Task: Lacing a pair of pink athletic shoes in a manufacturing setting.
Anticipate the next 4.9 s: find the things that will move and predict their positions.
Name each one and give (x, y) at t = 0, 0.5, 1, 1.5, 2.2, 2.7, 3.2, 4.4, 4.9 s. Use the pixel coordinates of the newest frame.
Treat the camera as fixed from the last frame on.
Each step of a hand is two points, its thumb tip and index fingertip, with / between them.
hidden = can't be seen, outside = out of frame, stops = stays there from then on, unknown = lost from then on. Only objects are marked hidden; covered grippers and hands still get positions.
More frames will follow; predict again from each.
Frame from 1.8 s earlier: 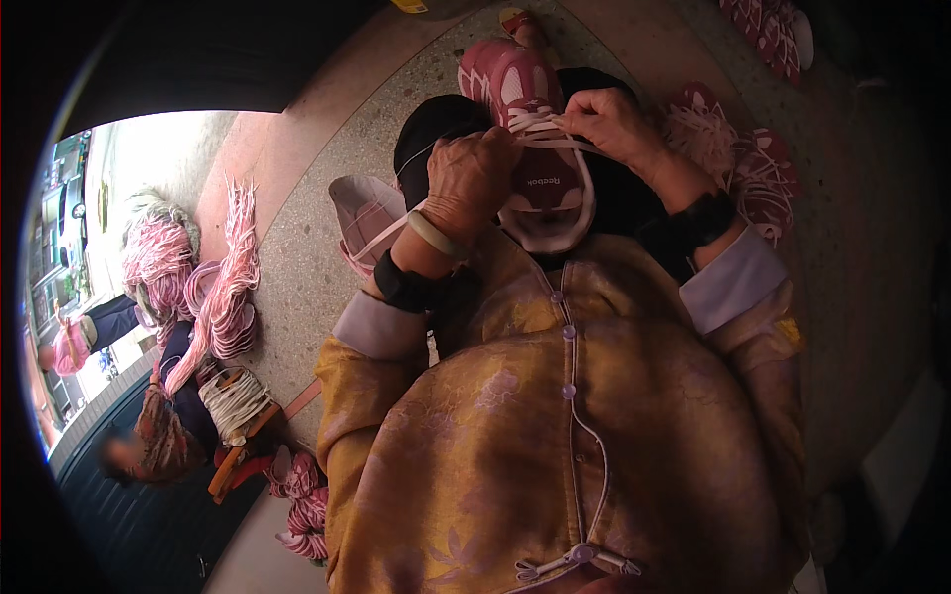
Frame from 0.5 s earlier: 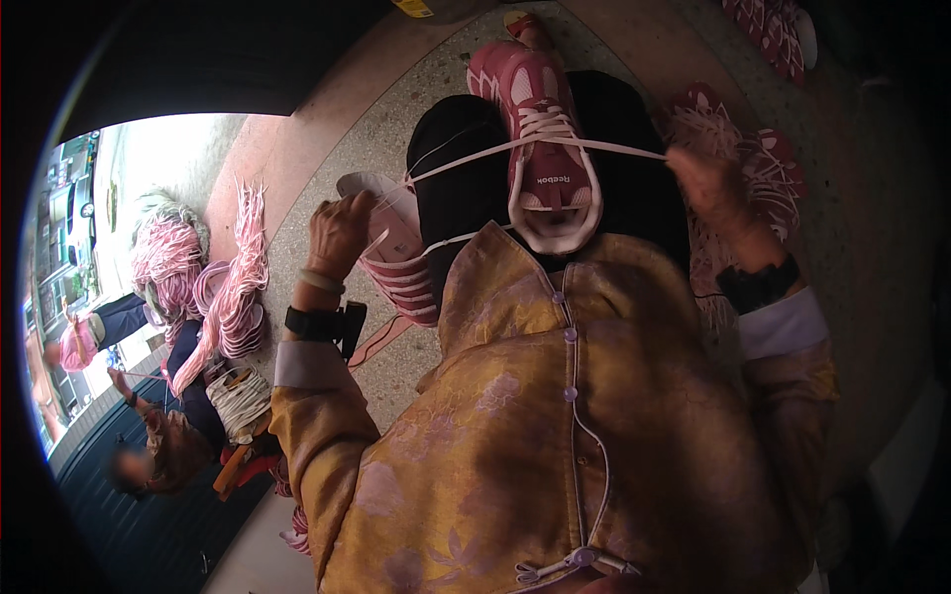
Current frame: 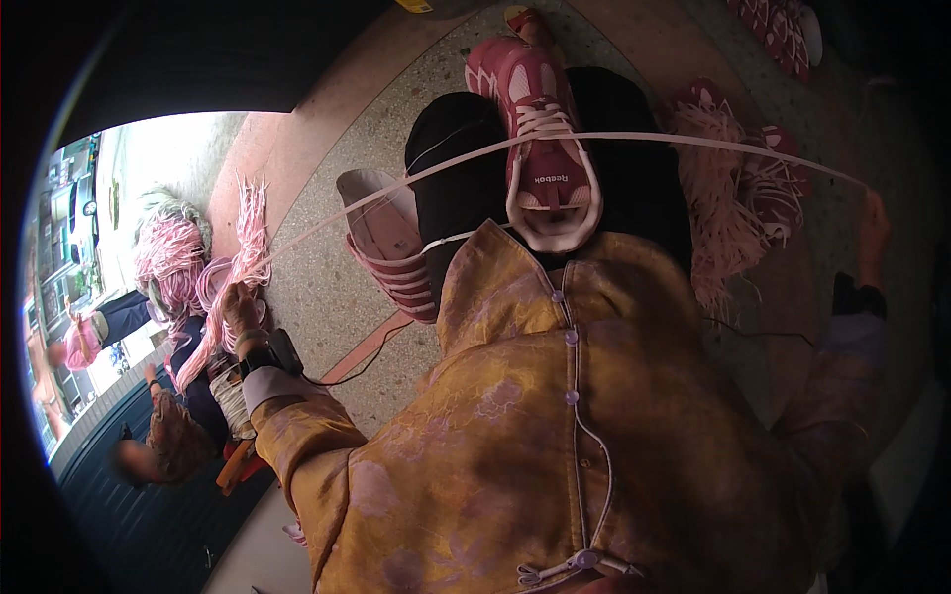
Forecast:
pale pink shoelace: (545, 132) (547, 132) (544, 127) (546, 127) (544, 129) (556, 130) (561, 129) (525, 128) (539, 123)
left hand: (241, 279)/(242, 280) (476, 188)/(478, 205) (476, 114)/(486, 129) (445, 124)/(458, 144) (470, 146)/(477, 154) (504, 136)/(500, 132) (521, 136)/(513, 129) (530, 164)/(521, 136) (599, 158)/(600, 144)
right hand: (863, 192)/(866, 186) (614, 170)/(616, 188) (597, 110)/(588, 126) (588, 132)/(584, 134) (572, 134)/(583, 133) (588, 151)/(594, 139) (605, 148)/(604, 135) (538, 145)/(543, 146) (641, 177)/(644, 184)

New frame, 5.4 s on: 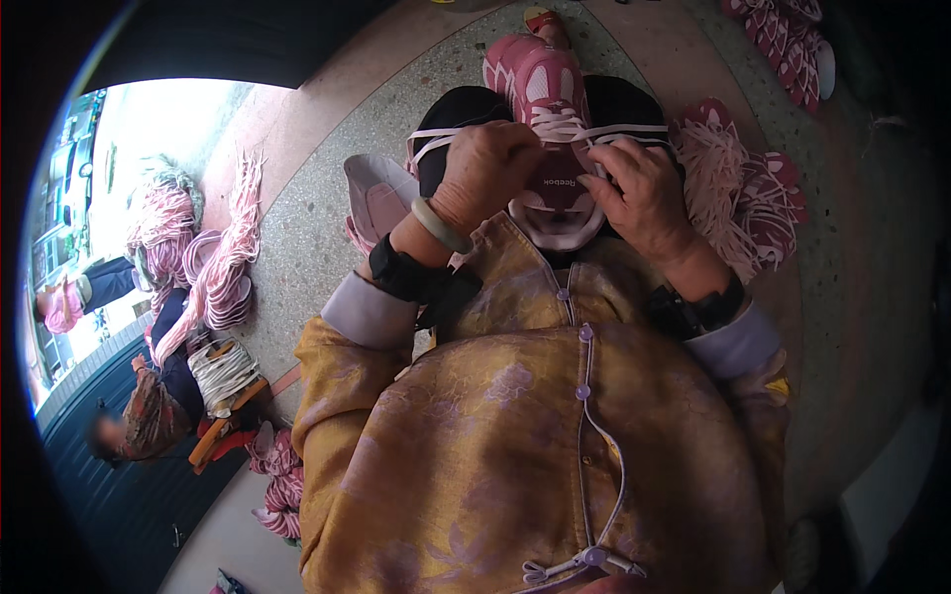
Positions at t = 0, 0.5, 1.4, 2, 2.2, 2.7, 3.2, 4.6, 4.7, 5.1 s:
pale pink shoelace: (559, 131) (560, 129) (561, 134) (560, 136) (556, 137) (557, 136) (580, 137) (555, 141) stops
left hand: (542, 156)/(540, 147) (536, 164)/(546, 147) (532, 144)/(532, 126) (506, 138)/(513, 117) (482, 123)/(484, 111) (501, 145)/(504, 135) (566, 146)/(568, 132) (368, 191)/(364, 179) (434, 162)/(431, 148) (518, 168)/(509, 161)
right hand: (591, 178)/(595, 158) (589, 172)/(596, 141) (613, 160)/(613, 151) (728, 215)/(726, 205) (658, 172)/(650, 149) (740, 226)/(739, 217) (584, 186)/(596, 137) (587, 142)/(593, 142) (588, 139)/(594, 147) (591, 129)/(584, 133)

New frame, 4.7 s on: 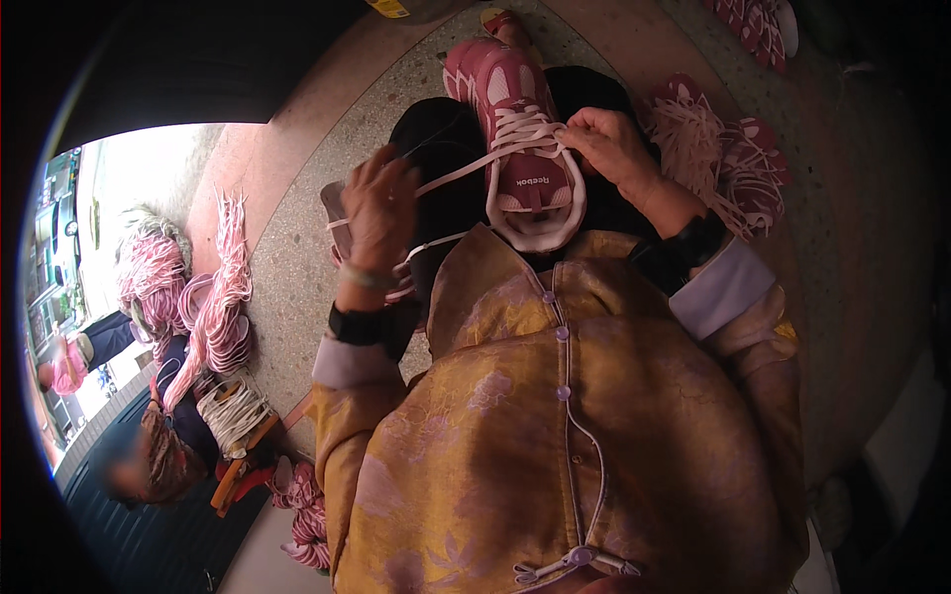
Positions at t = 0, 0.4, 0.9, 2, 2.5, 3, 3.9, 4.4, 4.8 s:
left hand: (409, 178)/(405, 164) (494, 171)/(483, 166) (498, 233)/(501, 228) (324, 189)/(324, 184) (364, 145)/(360, 132) (475, 152)/(480, 146) (500, 172)/(511, 150) (502, 164)/(514, 144) (519, 161)/(519, 144)
right hand: (560, 132)/(567, 139) (561, 121)/(555, 126) (556, 115)/(556, 130) (610, 137)/(603, 126) (593, 11)/(551, 29) unknown

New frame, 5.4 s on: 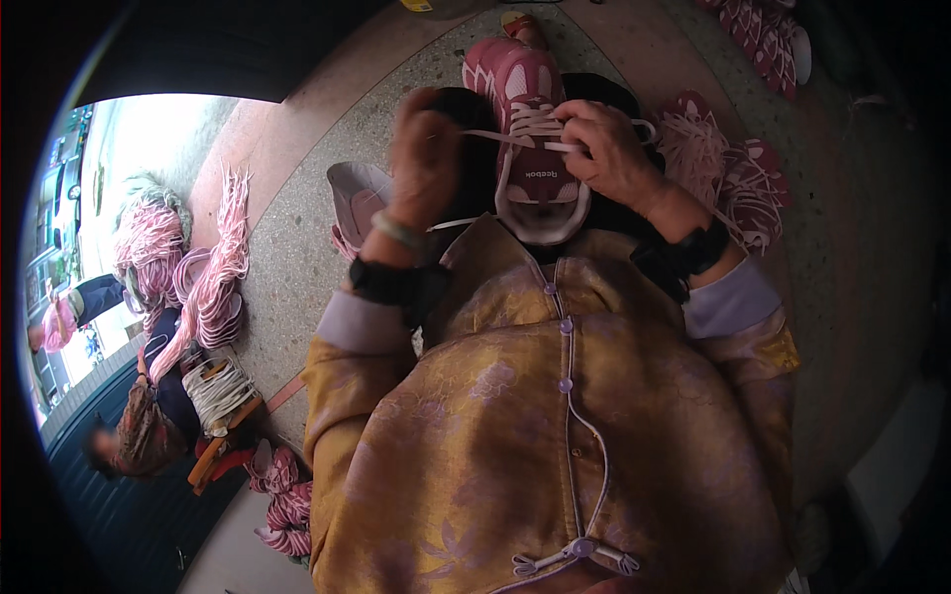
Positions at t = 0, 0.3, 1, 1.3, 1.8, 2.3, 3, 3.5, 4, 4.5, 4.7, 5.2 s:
left hand: (449, 132)/(445, 129) (313, 179)/(309, 180) (381, 156)/(391, 146) (315, 193)/(319, 184) (224, 232)/(225, 233) (439, 206)/(438, 222) (465, 125)/(469, 133) (471, 144)/(483, 146) (475, 154)/(479, 166) (476, 158)/(480, 165) unknown
right hand: (571, 151)/(571, 143) (610, 158)/(614, 149) (582, 140)/(588, 139) (643, 161)/(646, 160) (822, 169)/(820, 156) (646, 187)/(637, 195) (602, 109)/(593, 119) (586, 132)/(583, 141) (572, 150)/(573, 155) (569, 144)/(573, 146) (569, 137)/(574, 139) (559, 140)/(568, 138)

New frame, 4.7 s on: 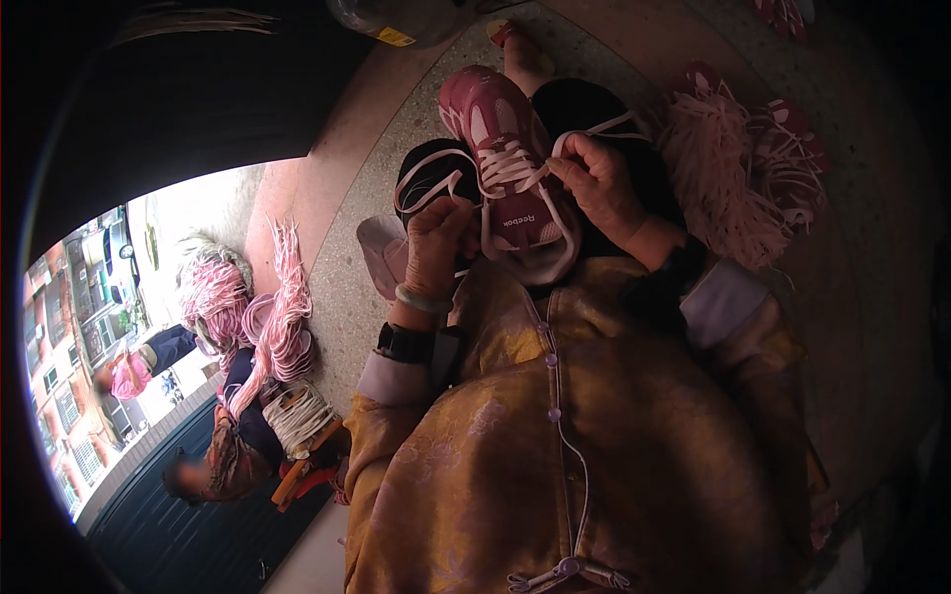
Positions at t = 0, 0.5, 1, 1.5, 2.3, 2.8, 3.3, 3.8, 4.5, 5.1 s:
pale pink shoelace: (508, 169) (507, 168) (517, 164) (533, 146) (503, 157) (529, 162) (529, 161) (516, 173) (542, 171) (557, 160)
pink Reebok shoe upper: (513, 184) (513, 184) (517, 186) (528, 172) (517, 180) stops
right hand: (552, 165)/(557, 164) (540, 172)/(550, 167) (554, 193)/(558, 172) (586, 160)/(577, 151) (513, 190)/(514, 183) (694, 198)/(696, 199) (662, 200)/(652, 179) (595, 198)/(586, 178) (644, 229)/(655, 213) (559, 188)/(547, 162)

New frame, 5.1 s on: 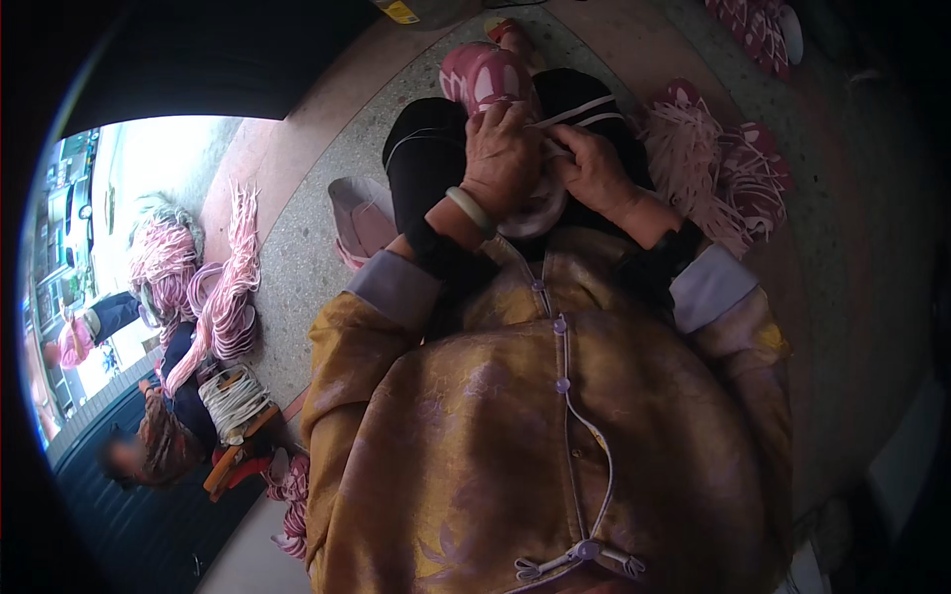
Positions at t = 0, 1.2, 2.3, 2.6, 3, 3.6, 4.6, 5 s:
pale pink shoelace: (553, 131) (520, 140) (507, 141) (510, 136) (512, 138) (508, 132) (514, 134) (528, 133)
left hand: (537, 147)/(536, 130) (475, 163)/(473, 151) (325, 237)/(323, 240) (225, 227)/(227, 227) (445, 180)/(449, 196) (446, 125)/(455, 134) (458, 147)/(453, 150) (484, 145)/(478, 139)
right hand: (551, 155)/(543, 130) (565, 117)/(563, 122) (738, 154)/(734, 145) (834, 133)/(831, 116) (595, 158)/(588, 162) (560, 146)/(558, 150) (550, 159)/(564, 152) (581, 154)/(579, 149)

